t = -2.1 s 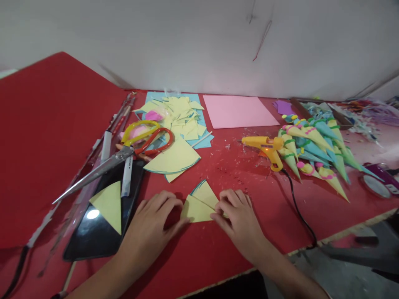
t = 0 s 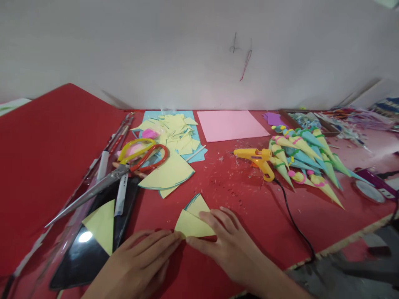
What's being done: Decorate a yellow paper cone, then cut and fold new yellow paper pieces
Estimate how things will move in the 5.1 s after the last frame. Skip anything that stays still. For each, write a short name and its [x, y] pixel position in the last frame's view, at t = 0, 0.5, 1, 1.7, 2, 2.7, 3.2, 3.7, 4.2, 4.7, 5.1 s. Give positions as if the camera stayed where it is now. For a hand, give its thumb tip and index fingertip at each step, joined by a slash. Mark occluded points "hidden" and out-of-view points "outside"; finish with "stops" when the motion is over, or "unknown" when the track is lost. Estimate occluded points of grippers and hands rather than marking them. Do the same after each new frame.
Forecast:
folded yellow and blue paper wedge: [196, 219] [197, 221] [196, 213] [201, 233] [202, 232] [205, 230] [204, 229] [204, 228] [206, 226] [205, 223] [206, 228]
left hand: [165, 254]/[185, 244] [156, 256]/[180, 242] [173, 239]/[189, 237] [196, 217]/[208, 220] [187, 226]/[206, 226] [190, 248]/[197, 251] [192, 243]/[184, 254] [189, 242]/[183, 250] [178, 246]/[204, 236] [175, 247]/[200, 228] [176, 248]/[200, 229]
right hand: [203, 248]/[188, 238] [230, 254]/[219, 237] [211, 247]/[195, 217] [211, 232]/[203, 225] [217, 238]/[210, 235] [209, 246]/[209, 244] [206, 237]/[216, 237] [205, 230]/[215, 229] [205, 229]/[207, 214] [199, 277]/[188, 252] [225, 253]/[213, 234]

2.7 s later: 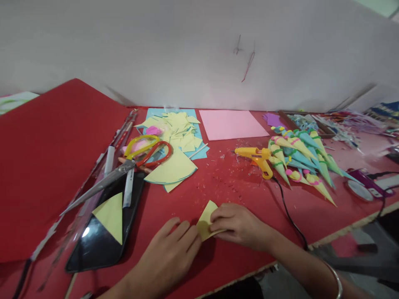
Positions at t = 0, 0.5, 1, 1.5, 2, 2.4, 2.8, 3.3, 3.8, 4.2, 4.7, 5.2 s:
folded yellow and blue paper wedge: [207, 223] [206, 221] [206, 221] [208, 219] [207, 217] [208, 221] [209, 220] [209, 221] [207, 220] [205, 225] [203, 226] [209, 241]
left hand: [194, 238]/[200, 241] [196, 233]/[187, 244] [192, 233]/[186, 240] [181, 238]/[206, 228] [178, 239]/[202, 220] [179, 239]/[202, 221] [165, 257]/[196, 245] [185, 251]/[187, 221] [184, 233]/[195, 224] [184, 237]/[194, 238] [175, 240]/[180, 242] [185, 248]/[193, 223]
right hand: [211, 236]/[210, 236] [207, 229]/[217, 229] [207, 223]/[216, 222] [207, 222]/[209, 208] [202, 264]/[191, 242] [226, 243]/[214, 226] [234, 236]/[220, 224] [221, 232]/[215, 208] [216, 225]/[217, 226] [218, 232]/[213, 233] [215, 233]/[207, 235] [210, 229]/[210, 234]

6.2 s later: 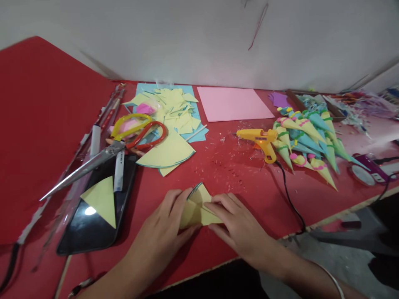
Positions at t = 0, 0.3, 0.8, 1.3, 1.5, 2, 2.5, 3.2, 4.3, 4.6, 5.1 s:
left hand: [194, 219]/[195, 192] [191, 229]/[195, 199] [193, 225]/[186, 222] [196, 224]/[184, 218] [194, 221]/[182, 218] [184, 222]/[171, 230] [182, 223]/[172, 229] [176, 231]/[203, 219] [187, 230]/[185, 209] [193, 228]/[187, 203] [182, 229]/[187, 199]
right hand: [209, 221]/[202, 207] [208, 219]/[201, 216] [209, 214]/[211, 224] [210, 211]/[211, 223] [211, 210]/[211, 223] [208, 212]/[211, 222] [207, 218]/[216, 221] [220, 215]/[218, 216] [210, 227]/[210, 213] [204, 228]/[203, 203] [205, 226]/[205, 225]

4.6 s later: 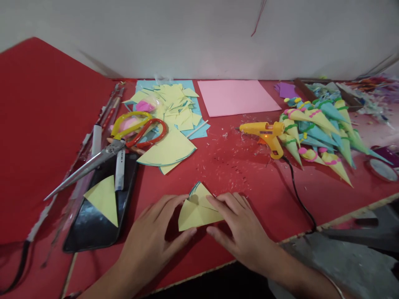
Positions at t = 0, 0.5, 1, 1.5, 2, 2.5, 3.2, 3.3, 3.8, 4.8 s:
folded yellow and blue paper wedge: [199, 209] [197, 209] [198, 207] [198, 207] [199, 207] [201, 209] [197, 207] [197, 208] [201, 211] [208, 212]
left hand: [195, 227]/[189, 201] [185, 227]/[189, 197] [192, 225]/[187, 226] [190, 222]/[180, 227] [189, 222]/[175, 230] [190, 223]/[175, 230] [180, 225]/[186, 195] [178, 225]/[186, 195] [171, 224]/[196, 212] [182, 221]/[190, 227]
right hand: [206, 227]/[205, 202] [207, 225]/[208, 224] [207, 219]/[209, 225] [208, 216]/[210, 222] [203, 218]/[210, 217] [229, 212]/[224, 212] [204, 248]/[189, 226] [208, 249]/[194, 224] [228, 211]/[212, 208] [216, 217]/[208, 216]

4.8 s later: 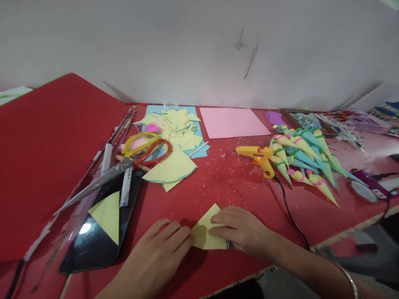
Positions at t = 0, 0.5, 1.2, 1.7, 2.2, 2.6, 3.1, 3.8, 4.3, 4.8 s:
left hand: [184, 238]/[191, 247] [182, 241]/[190, 251] [191, 233]/[180, 245] [184, 235]/[176, 243] [195, 238]/[198, 236] [182, 250]/[189, 253] [182, 249]/[185, 253] [183, 241]/[179, 255] [175, 252]/[177, 247] [192, 243]/[186, 249]
right hand: [216, 235]/[209, 235] [212, 250]/[211, 242] [210, 225]/[220, 231] [213, 218]/[219, 231] [213, 234]/[212, 229] [222, 241]/[216, 244] [212, 236]/[217, 243] [211, 224]/[219, 233] [211, 222]/[217, 229] [211, 223]/[216, 227]

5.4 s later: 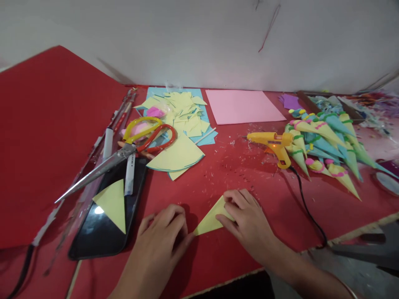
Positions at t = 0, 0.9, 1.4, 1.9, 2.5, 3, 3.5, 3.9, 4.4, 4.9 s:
left hand: [191, 229]/[184, 238] [196, 244]/[201, 237] [188, 240]/[190, 245] [192, 233]/[185, 247] [187, 232]/[185, 233] [180, 244]/[193, 232] [198, 276]/[207, 239] [193, 273]/[202, 237] [178, 272]/[189, 240] [182, 270]/[189, 240]
right hand: [219, 211]/[225, 216] [220, 234]/[215, 233] [214, 227]/[223, 233] [215, 220]/[222, 224] [217, 219]/[221, 223] [216, 219]/[219, 222] [218, 217]/[219, 221] [209, 225]/[216, 213] [237, 215]/[239, 209] [220, 234]/[210, 205]

